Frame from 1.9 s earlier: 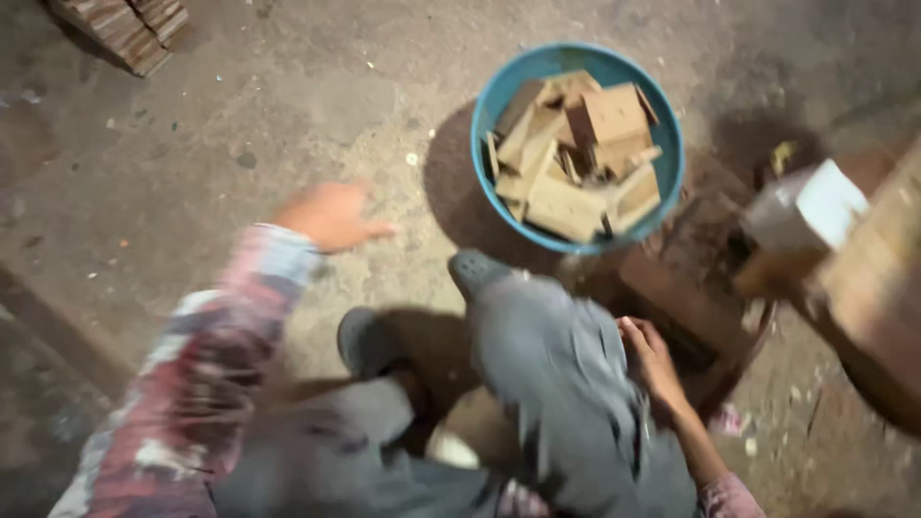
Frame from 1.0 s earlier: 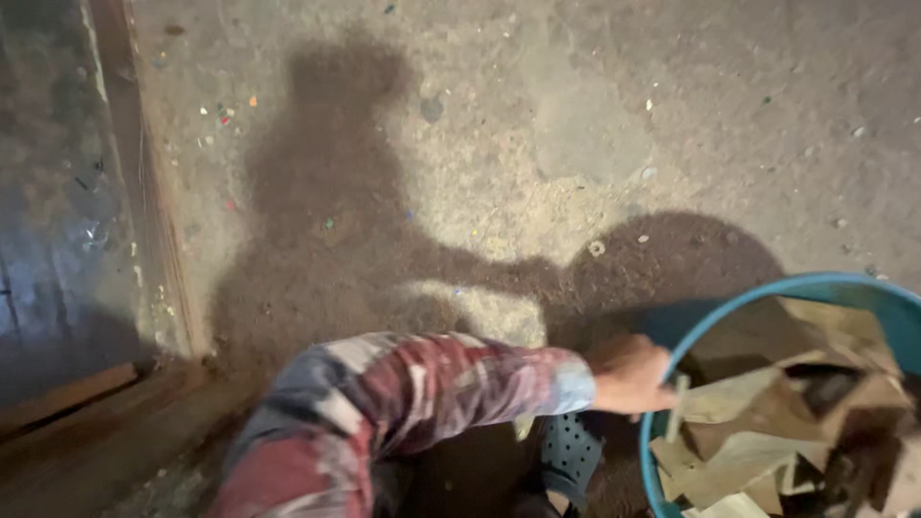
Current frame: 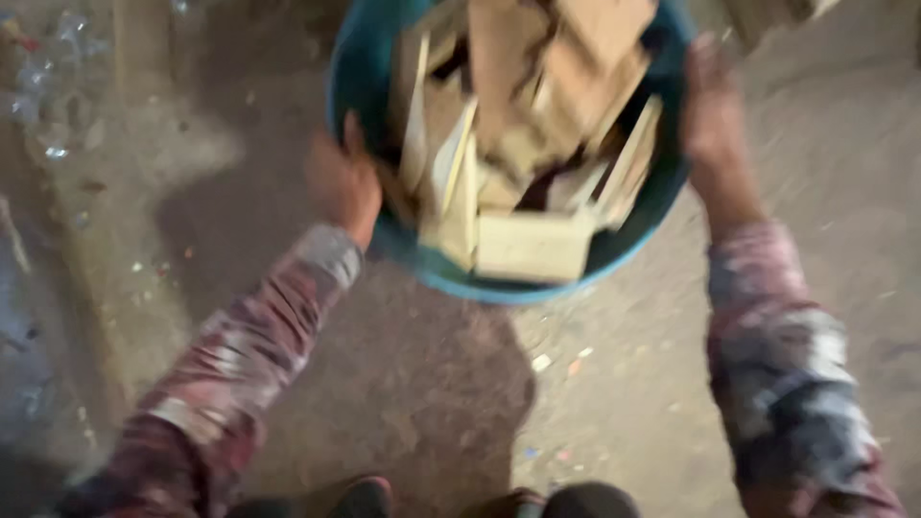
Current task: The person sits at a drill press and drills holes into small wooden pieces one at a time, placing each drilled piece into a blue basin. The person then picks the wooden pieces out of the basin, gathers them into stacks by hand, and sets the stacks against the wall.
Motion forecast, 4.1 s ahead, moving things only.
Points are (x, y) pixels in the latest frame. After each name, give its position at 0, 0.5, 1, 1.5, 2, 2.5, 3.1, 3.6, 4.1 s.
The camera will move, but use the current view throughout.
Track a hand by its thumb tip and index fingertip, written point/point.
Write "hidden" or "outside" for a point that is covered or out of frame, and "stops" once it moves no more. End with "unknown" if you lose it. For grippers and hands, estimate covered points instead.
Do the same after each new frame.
blue plastic basin: (511, 129) (525, 235) (496, 167) (557, 142) (503, 125) (555, 121) stops
left hand: (357, 117)/(346, 137) (382, 199)/(353, 194) (363, 222)/(357, 249) (439, 246)/(414, 259) (397, 190)/(356, 210) (497, 9)/(455, 21) outside outside outside
right hand: (678, 92)/(689, 71) (666, 147)/(669, 170) (671, 80)/(664, 78) (594, 22)/(595, 39) (485, 61)/(492, 69) (463, 4)/(463, 16) outside outside outside

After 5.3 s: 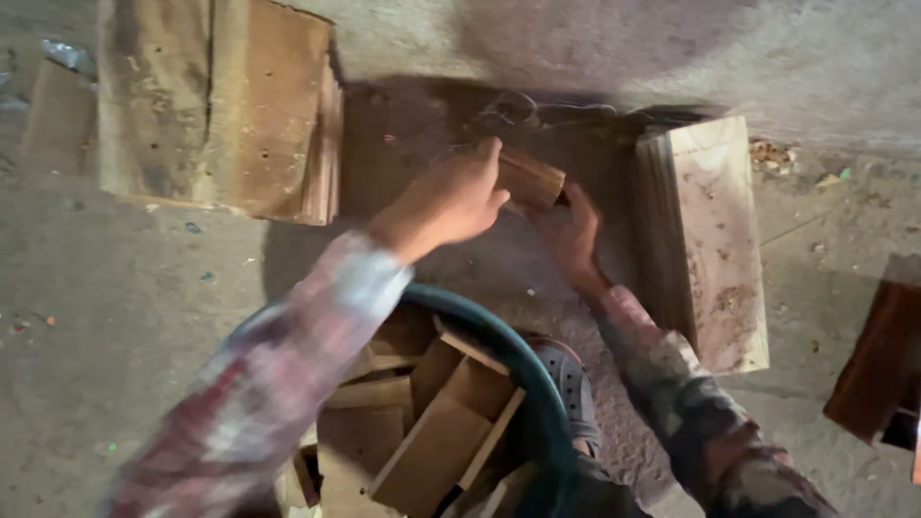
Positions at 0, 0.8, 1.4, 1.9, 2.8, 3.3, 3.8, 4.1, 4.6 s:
thin stack of small wooden pieces: (525, 178) (444, 131) (421, 140) stops
stack of small brown wooden pieces: hidden hidden (411, 459) (392, 484) (330, 386) (348, 385) (347, 407) (386, 374) (404, 422)
left hand: (499, 195)/(489, 144) (208, 441)/(170, 415) (266, 474)/(239, 440) outside/(269, 459) (299, 423)/(306, 355) (340, 426)/(323, 359) (356, 498)/(297, 395) (398, 416)/(350, 358) (423, 466)/(376, 381)
right hand: (509, 184)/(526, 154) (451, 124)/(471, 92) (426, 500)/(379, 383) (412, 514)/(381, 434) (465, 258)/(422, 284) (457, 270)/(421, 297) (357, 425)/(366, 292) (367, 478)/(370, 302) (390, 486)/(364, 365)

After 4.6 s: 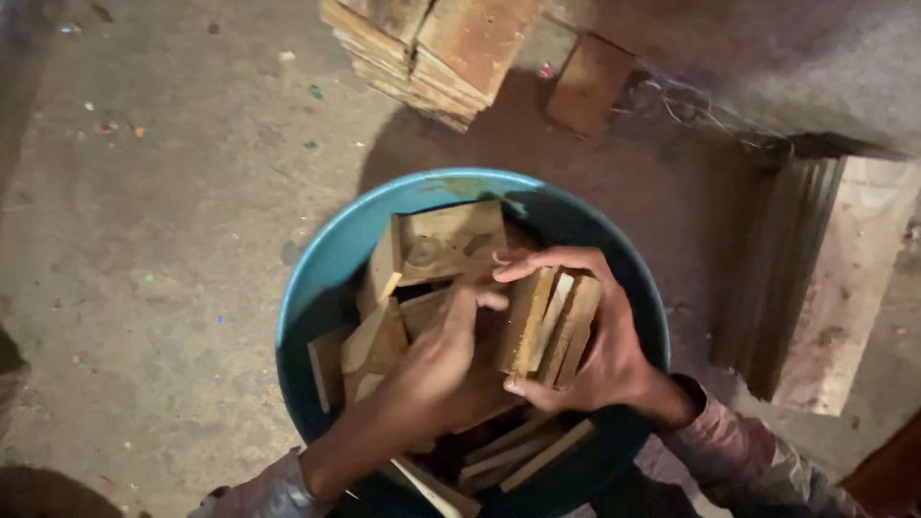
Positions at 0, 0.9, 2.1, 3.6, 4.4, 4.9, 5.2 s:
stack of small brown wooden pieces: (550, 325) (527, 374) (545, 353) (651, 154) (639, 117) stops
left hand: (518, 382)/(494, 289) (507, 371)/(504, 295) (541, 386)/(535, 289) (358, 210)/(318, 176) (324, 204)/(334, 201) (319, 209)/(329, 211) (314, 214)/(313, 220)
right hand: (506, 383)/(534, 257) (525, 430)/(507, 314) (528, 419)/(516, 287) (666, 144)/(678, 126) (620, 108)/(667, 75) (601, 189)/(683, 136) (626, 353)/(653, 318)

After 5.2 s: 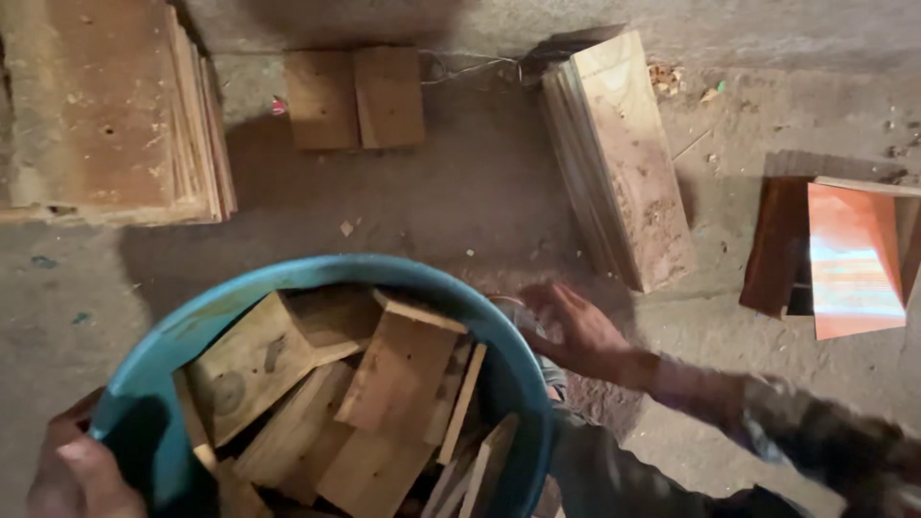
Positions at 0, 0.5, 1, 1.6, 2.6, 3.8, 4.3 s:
thick stack of small pale wooden pieces: hidden hidden hidden hidden hidden (264, 511) outside
stack of long pale planks: (619, 161) (619, 161) (618, 161) (647, 158) (625, 90) stops
left hand: (79, 418)/(111, 403) (77, 420)/(115, 407) (89, 434)/(118, 409) (87, 423)/(115, 416) (96, 420)/(109, 394) outside/(246, 449) outside/(159, 433)
right hand: (517, 310)/(521, 265) (547, 298)/(562, 256) (537, 275)/(564, 229) (576, 227)/(599, 195) (634, 144)/(657, 123) (423, 415)/(389, 386) (466, 447)/(411, 441)

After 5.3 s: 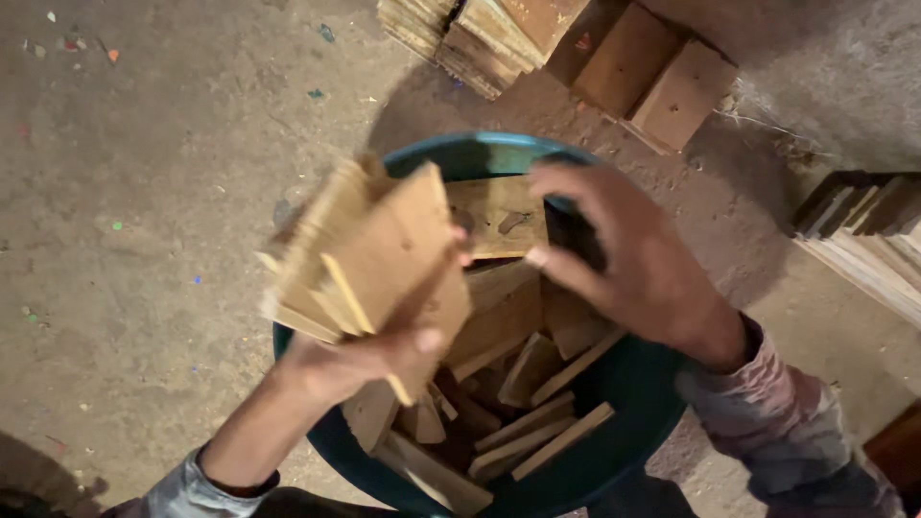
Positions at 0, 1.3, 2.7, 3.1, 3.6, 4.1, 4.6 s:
thick stack of small pale wooden pieces: (371, 273) (420, 252) (525, 274) (504, 289) (552, 270) (664, 256) (746, 246)
left hand: (438, 339)/(409, 183) (432, 271)/(411, 163) (542, 326)/(521, 224) (506, 334)/(484, 220) (537, 288)/(532, 222) (720, 361)/(790, 182) (663, 303)/(742, 201)
right hand: (505, 282)/(504, 193) (512, 307)/(496, 240) (521, 337)/(523, 201) (478, 351)/(493, 217) (500, 286)/(542, 189) (624, 306)/(704, 239) (683, 242)/(783, 218)

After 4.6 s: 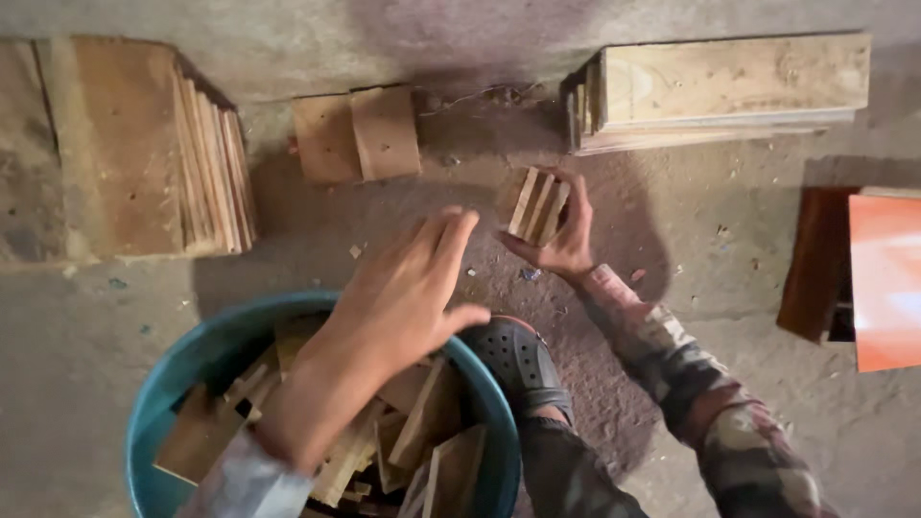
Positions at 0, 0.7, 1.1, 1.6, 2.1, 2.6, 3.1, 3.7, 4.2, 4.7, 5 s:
thick stack of small pale wooden pieces: (537, 206) (526, 228) (526, 231) (523, 228) (536, 216) (518, 193) (380, 178) (348, 141) (352, 149) (319, 146) (314, 141)
left hand: (481, 321)/(465, 208) (479, 245)/(533, 190) (494, 255)/(535, 192) (529, 248)/(527, 166) (553, 253)/(518, 158) (515, 217)/(490, 143) (377, 154)/(345, 95) (388, 171)/(358, 138) (376, 171)/(353, 135) (364, 168)/(346, 142) (348, 159)/(319, 156)
right hand: (493, 236)/(542, 167) (494, 240)/(530, 169) (489, 243)/(527, 164) (493, 258)/(520, 174) (506, 249)/(527, 174) (481, 245)/(507, 153) (401, 221)/(409, 168) (369, 210)/(390, 147) (405, 192)/(400, 141) (368, 202)/(360, 169) (371, 184)/(378, 143)

